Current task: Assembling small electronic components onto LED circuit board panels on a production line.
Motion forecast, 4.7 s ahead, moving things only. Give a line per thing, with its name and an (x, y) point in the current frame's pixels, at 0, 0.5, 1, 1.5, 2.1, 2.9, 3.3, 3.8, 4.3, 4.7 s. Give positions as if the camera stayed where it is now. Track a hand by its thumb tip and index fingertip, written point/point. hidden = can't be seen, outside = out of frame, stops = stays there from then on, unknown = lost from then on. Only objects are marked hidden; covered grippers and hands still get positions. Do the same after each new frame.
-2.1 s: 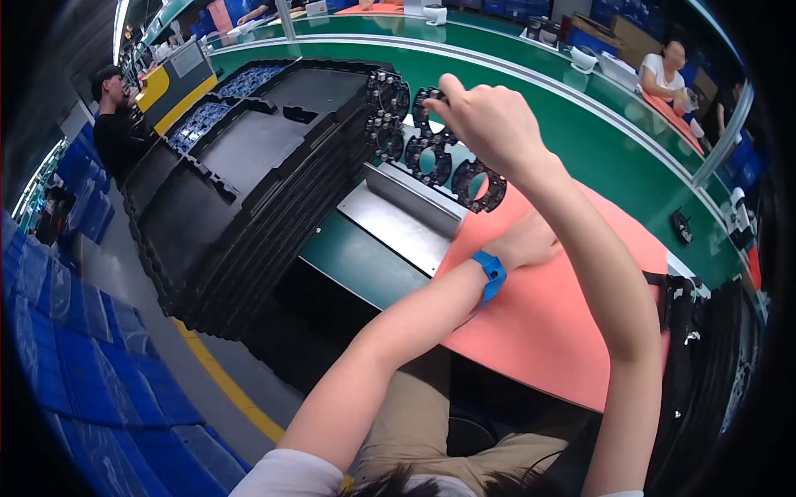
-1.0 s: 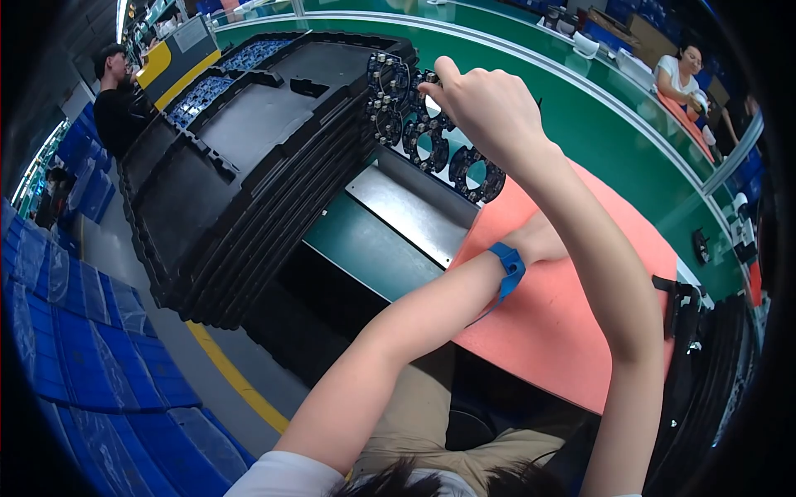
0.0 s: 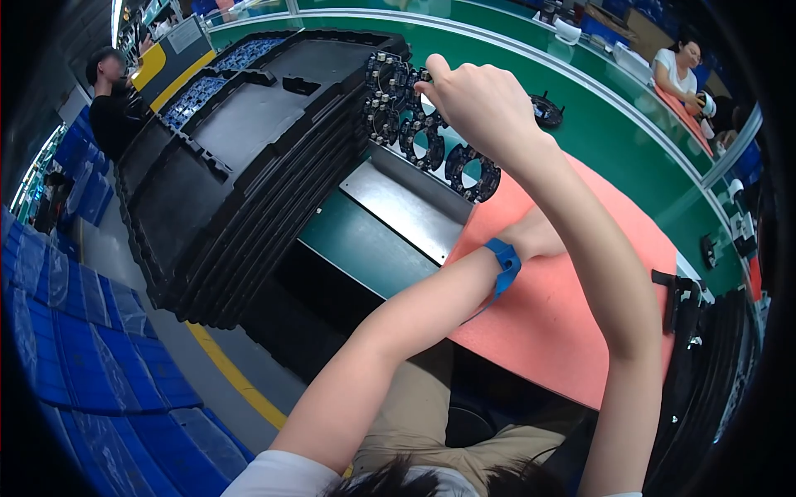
figure-eight blue LED circuit board: (384, 97) (384, 97) (384, 97) (384, 97) (413, 98) (601, 208) stops
figure-eight blue LED circuit board: (473, 170) (482, 167) (492, 184) (516, 186) stops
figure-eight blue LED circuit board: (423, 123) (436, 119) (453, 148) (467, 158) stops
thin blue circuit board edge strip: hidden hidden hidden hidden hidden (391, 219) (380, 204) (389, 203) (377, 338) hidden
left hand: (593, 230)/(584, 229) (584, 230)/(589, 221) (574, 235)/(577, 226) (570, 237)/(576, 219) (572, 237)/(579, 221) (572, 253)/(562, 246) (578, 248)/(565, 243) stops
right hand: (418, 89)/(451, 82) (443, 80)/(466, 82) (477, 123)/(491, 137) (395, 92)/(423, 96) (419, 89)/(417, 113) (518, 204)/(517, 196) (427, 225)/(427, 223) (434, 222)/(431, 217) (484, 362)/(486, 355) (536, 417)/(544, 404)

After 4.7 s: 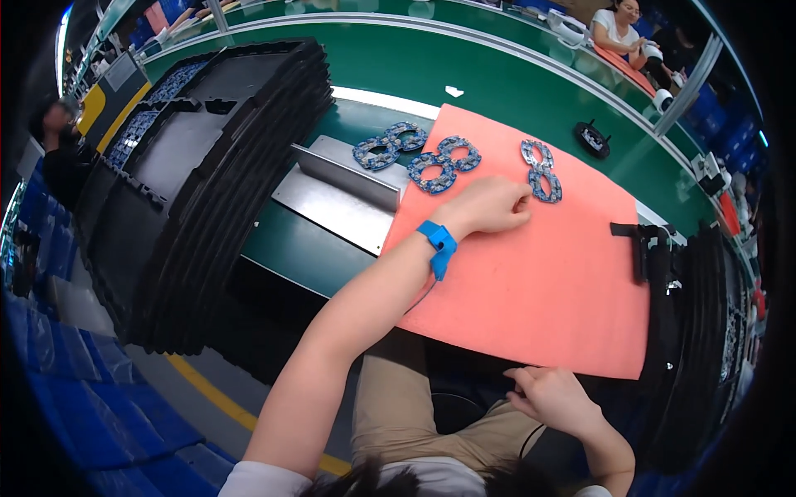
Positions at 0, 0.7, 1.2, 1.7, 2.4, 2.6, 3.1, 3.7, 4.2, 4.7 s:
figure-eight blue LED circuit board: (541, 170) (541, 170) (541, 170) (541, 170) (548, 173) (538, 172) (557, 208) (562, 217) (565, 218) (546, 175)
left hand: (523, 214)/(515, 211) (524, 214)/(516, 210) (524, 216)/(519, 211) (541, 219)/(533, 212) (522, 218)/(514, 211) (519, 221)/(508, 213) (524, 217)/(549, 172) (536, 210)/(538, 194) (542, 214)/(541, 196) (537, 189)/(530, 199)
right hand: (514, 392)/(520, 379) (271, 228)/(267, 223) (261, 232)/(266, 223) (314, 286)/(306, 276) (537, 192)/(554, 179) (526, 191)/(548, 175) (537, 196)/(528, 183) (542, 184)/(537, 192) (548, 181)/(539, 190) (540, 159)/(529, 160)

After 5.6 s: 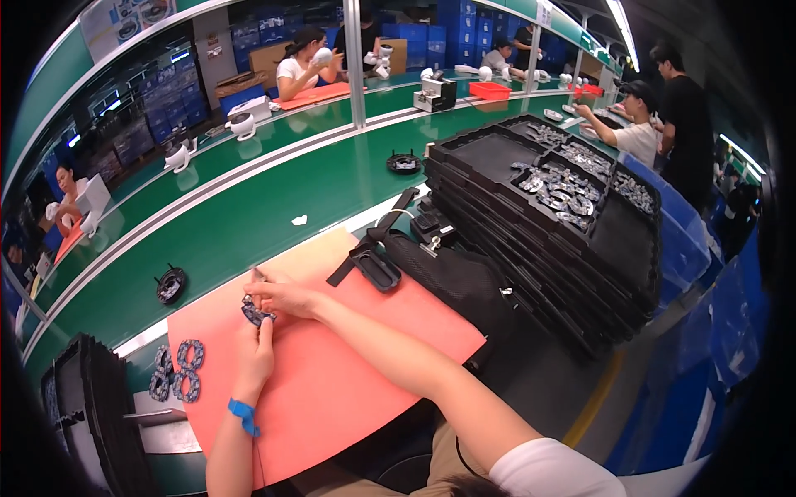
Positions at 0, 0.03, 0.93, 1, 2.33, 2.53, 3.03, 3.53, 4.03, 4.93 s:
figure-eight blue LED circuit board: (256, 311) (255, 311) (273, 334) (273, 337) (277, 331) (267, 327) (260, 322) (263, 320) (257, 312) (299, 322)
pair of curved LED board pieces: hidden hidden (278, 222) (302, 164) (485, 158) stops
left hand: (266, 318)/(273, 318) (266, 319)/(272, 319) (282, 340)/(272, 329) (282, 343)/(273, 329) (286, 336)/(273, 319) (279, 327)/(259, 314) (277, 319)/(253, 309) (280, 319)/(258, 314) (263, 323)/(261, 302) (301, 332)/(288, 320)
right hand: (244, 280)/(257, 289) (246, 280)/(259, 287) (283, 202)/(283, 203) (310, 154)/(311, 157) (377, 161)/(373, 161) (262, 288)/(264, 285) (264, 313)/(264, 320) (264, 313)/(262, 317) (451, 120)/(459, 115) (318, 338)/(308, 327)

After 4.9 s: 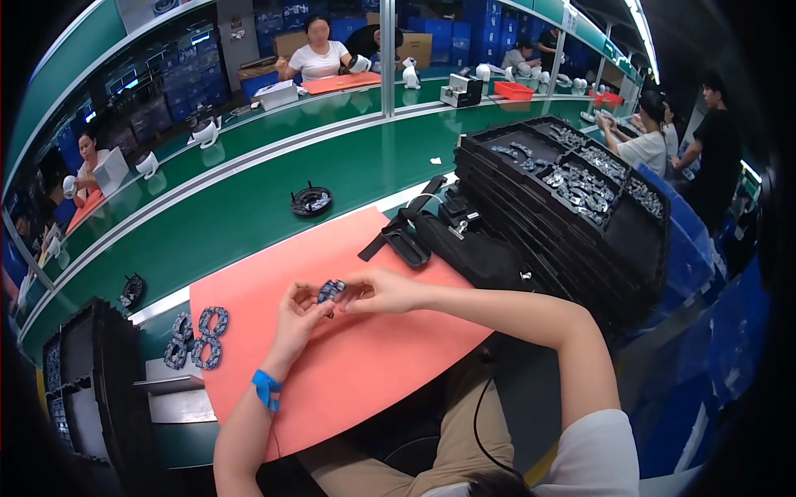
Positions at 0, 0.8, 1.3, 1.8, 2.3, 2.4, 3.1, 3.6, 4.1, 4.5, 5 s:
figure-eight blue LED circuit board: (331, 292) (494, 132) (493, 146) hidden hidden hidden hidden hidden hidden hidden hidden
figure-eight blue LED circuit board: (209, 338) (209, 338) (209, 338) (209, 338) (209, 338) (200, 352) (300, 292) (307, 304) (310, 290) (307, 300) (262, 295)
left hand: (331, 303)/(318, 291) (319, 304)/(311, 291) (321, 306)/(313, 294) (323, 307)/(316, 296) (264, 302)/(237, 281) (245, 321)/(216, 297) (310, 311)/(285, 282) (319, 319)/(296, 298) (323, 306)/(307, 305) (321, 311)/(317, 301) (273, 290)/(274, 295)
right hand: (347, 309)/(337, 299) (499, 125)/(500, 132) (497, 142)/(497, 140) (493, 131)/(499, 132) (312, 282)/(310, 274) (310, 292)/(307, 284) (296, 281)/(292, 271) (298, 272)/(309, 290) (311, 251)/(308, 273) (299, 264)/(310, 291) (294, 288)/(297, 280)

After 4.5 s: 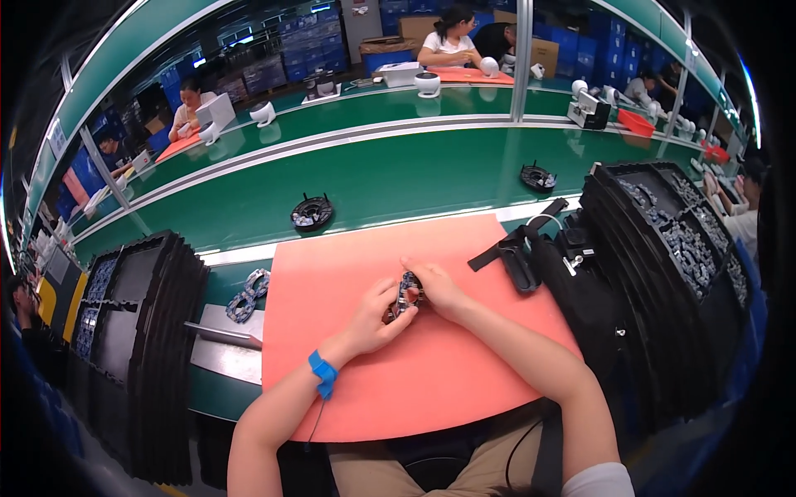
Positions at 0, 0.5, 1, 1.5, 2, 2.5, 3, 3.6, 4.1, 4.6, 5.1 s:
figure-eight blue LED circuit board: (404, 296) (357, 278) (369, 293) (371, 297) (366, 297) (386, 293) (404, 300) (410, 286) (412, 296) (425, 289) (454, 305)
pair of curved LED board pieces: hidden (394, 267) (485, 186) (667, 170) (652, 174) hidden hidden hidden hidden hidden hidden
left hand: (413, 310)/(412, 297) (369, 274)/(368, 278) (384, 300)/(358, 273) (377, 307)/(361, 281) (371, 306)/(359, 279) (392, 303)/(378, 280) (421, 316)/(398, 288) (405, 304)/(413, 277) (399, 307)/(409, 287) (420, 296)/(424, 285) (446, 318)/(435, 285)
right hand: (403, 255)/(407, 285) (393, 278)/(397, 270) (484, 191)/(492, 183) (663, 179)/(670, 177) (655, 175)/(660, 173) (631, 149)/(629, 147) (410, 307)/(404, 310) (588, 168)/(593, 172) (679, 191)/(677, 186) (666, 176)/(663, 172) (466, 315)/(456, 295)

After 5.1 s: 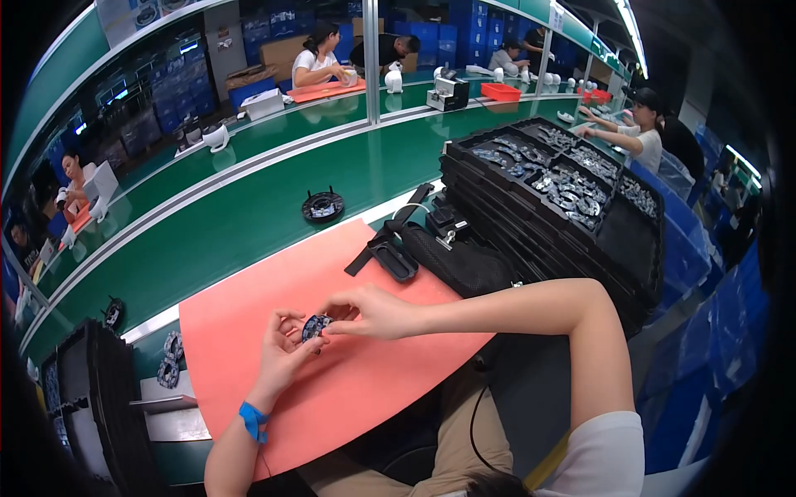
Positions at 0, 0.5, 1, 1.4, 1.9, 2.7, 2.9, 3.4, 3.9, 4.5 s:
figure-eight blue LED circuit board: (315, 328) (457, 115) (493, 145) hidden hidden hidden hidden hidden hidden hidden
left hand: (319, 340)/(299, 313) (327, 338)/(306, 310) (324, 346)/(306, 316) (326, 346)/(309, 316) (324, 347)/(308, 318) (322, 348)/(309, 319) (323, 347)/(309, 318) (328, 345)/(316, 320) (253, 315)/(237, 298) (194, 343)/(184, 335)
right hand: (331, 334)/(318, 317) (468, 118)/(470, 119) (499, 145)/(500, 144) (530, 142)/(526, 142) (541, 149)/(538, 148) (542, 151)/(537, 148) (542, 151)/(536, 149) (535, 134)/(537, 133) (298, 260)/(290, 243) (282, 328)/(273, 320)

